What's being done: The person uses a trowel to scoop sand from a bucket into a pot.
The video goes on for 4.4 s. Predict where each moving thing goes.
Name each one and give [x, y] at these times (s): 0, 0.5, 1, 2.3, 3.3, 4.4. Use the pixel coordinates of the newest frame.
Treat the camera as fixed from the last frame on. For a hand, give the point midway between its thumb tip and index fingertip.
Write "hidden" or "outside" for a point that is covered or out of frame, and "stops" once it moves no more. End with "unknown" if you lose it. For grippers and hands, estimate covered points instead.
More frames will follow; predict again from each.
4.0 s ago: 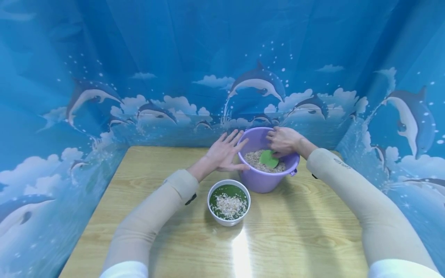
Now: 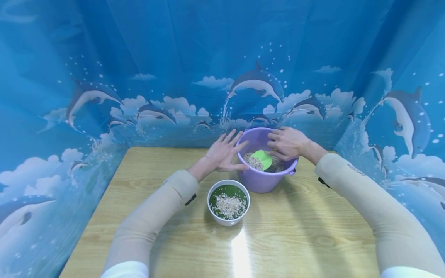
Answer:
right hand: [272, 152] [272, 149] [274, 148] [279, 147] [279, 144] [270, 149]

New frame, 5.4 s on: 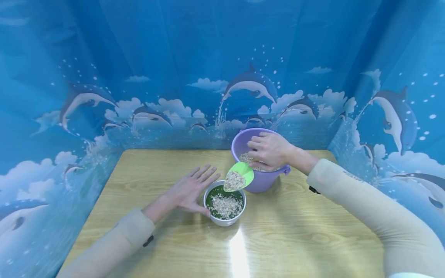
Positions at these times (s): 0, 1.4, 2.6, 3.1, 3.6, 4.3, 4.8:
green leaf-shaped trowel: [242, 174] [236, 177] [237, 175] [242, 172] [251, 165] [261, 157] [268, 150]
left hand: [216, 193] [216, 195] [215, 195] [215, 195] [217, 194] [225, 180] [236, 167]
right hand: [250, 162] [243, 166] [241, 162] [247, 158] [259, 152] [272, 144] [279, 137]

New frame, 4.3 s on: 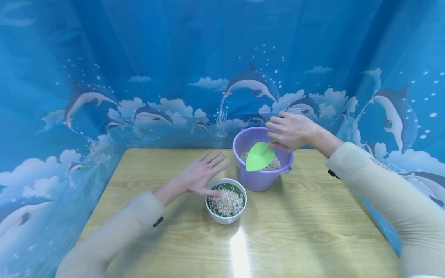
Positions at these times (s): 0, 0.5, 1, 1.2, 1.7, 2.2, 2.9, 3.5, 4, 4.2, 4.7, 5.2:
green leaf-shaped trowel: [262, 155] [269, 149] [270, 152] [270, 153] [266, 155] [266, 155] [269, 147] [272, 143] [271, 145] [271, 145] [272, 151] [270, 157]
left hand: [226, 179] [237, 165] [242, 160] [243, 158] [246, 157] [246, 155] unknown
right hand: [272, 142] [280, 136] [279, 139] [278, 142] [274, 144] [271, 145] [272, 138] [276, 134] [274, 135] [274, 136] [276, 142] [272, 150]

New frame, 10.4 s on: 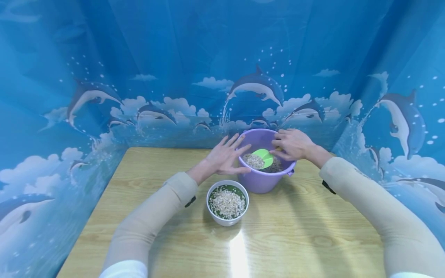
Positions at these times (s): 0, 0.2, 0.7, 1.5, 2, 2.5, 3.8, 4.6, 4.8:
green leaf-shaped trowel: [264, 158] [264, 158] [266, 157] [266, 156] [267, 154] [264, 159] [248, 173] [244, 175] [242, 174]
right hand: [274, 152] [275, 152] [278, 151] [279, 150] [280, 149] [276, 152] [259, 164] [253, 165] [251, 164]

